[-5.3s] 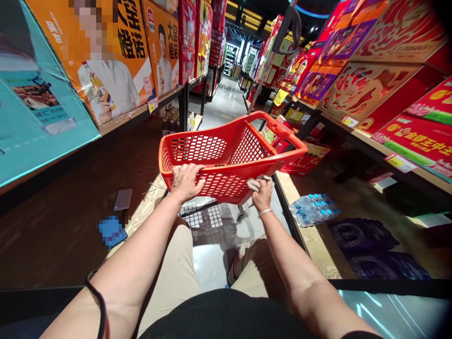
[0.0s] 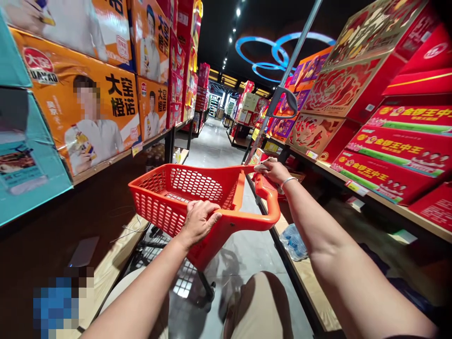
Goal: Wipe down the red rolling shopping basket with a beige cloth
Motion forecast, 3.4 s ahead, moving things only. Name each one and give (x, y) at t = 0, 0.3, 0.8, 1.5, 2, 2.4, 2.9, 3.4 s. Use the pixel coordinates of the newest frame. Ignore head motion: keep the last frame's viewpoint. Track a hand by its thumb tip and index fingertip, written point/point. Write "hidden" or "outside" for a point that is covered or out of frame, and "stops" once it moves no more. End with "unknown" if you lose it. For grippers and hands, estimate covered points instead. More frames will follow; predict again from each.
beige cloth: (261, 169) (244, 175) (255, 185) (276, 205) (232, 245) (212, 259) (257, 250) (284, 192)
left hand: (220, 213)/(220, 211) (220, 213)/(220, 211) (221, 214)/(221, 212) (221, 212)/(221, 210) (224, 213)/(222, 210) (221, 209)/(220, 206) (219, 212)/(218, 212) (239, 232)/(236, 216)
right hand: (260, 171)/(260, 171) (240, 181)/(245, 181) unknown

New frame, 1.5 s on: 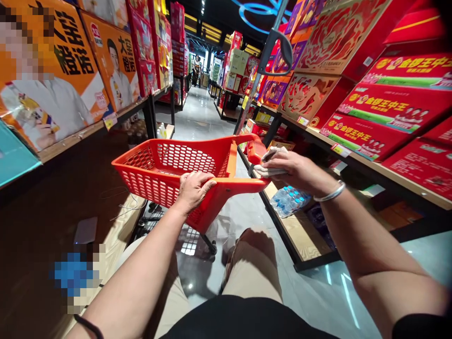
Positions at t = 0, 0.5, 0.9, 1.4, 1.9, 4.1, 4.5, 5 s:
red rolling shopping basket: (191, 172) (194, 172) (192, 171) (193, 173) (196, 171) (207, 168) (205, 169) (208, 172)
beige cloth: (267, 168) (227, 209) (210, 222) (249, 209) (274, 157) hidden (281, 176) (281, 165)
left hand: (214, 181)/(214, 179) (217, 181)/(215, 179) (214, 178)/(213, 176) (212, 181)/(211, 181) (233, 194)/(229, 182) (259, 205)/(240, 190) (264, 193)/(249, 181) (215, 175)/(208, 162)
right hand: (267, 179)/(258, 174) (222, 213)/(214, 206) (213, 226)/(205, 220) (246, 217)/(236, 208) (272, 166)/(265, 155) unknown

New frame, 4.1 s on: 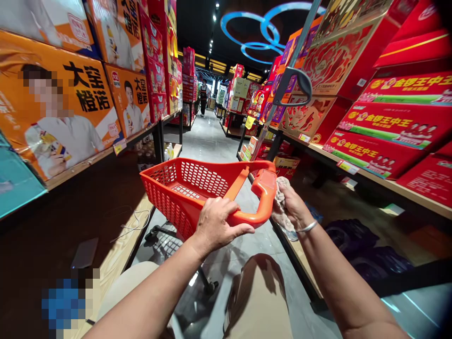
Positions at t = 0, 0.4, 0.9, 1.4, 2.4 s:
red rolling shopping basket: (203, 191) (203, 190) (207, 193) (206, 191) (223, 197)
beige cloth: hidden (282, 197) (282, 184) (269, 198) (259, 190)
left hand: (256, 232)/(238, 214) (264, 217)/(248, 202) (214, 196)/(207, 182) (196, 192)/(195, 190) (198, 214)/(191, 223)

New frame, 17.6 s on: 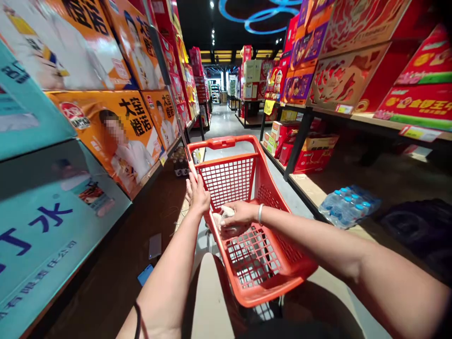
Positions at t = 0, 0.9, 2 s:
red rolling shopping basket: (249, 226) (244, 188) (245, 194)
beige cloth: (224, 218) (274, 183) (259, 171)
left hand: (206, 192)/(199, 174) (205, 180)/(190, 166) (221, 196)/(219, 183)
right hand: (218, 232)/(221, 223) (276, 196)/(275, 198) (255, 161)/(263, 161)

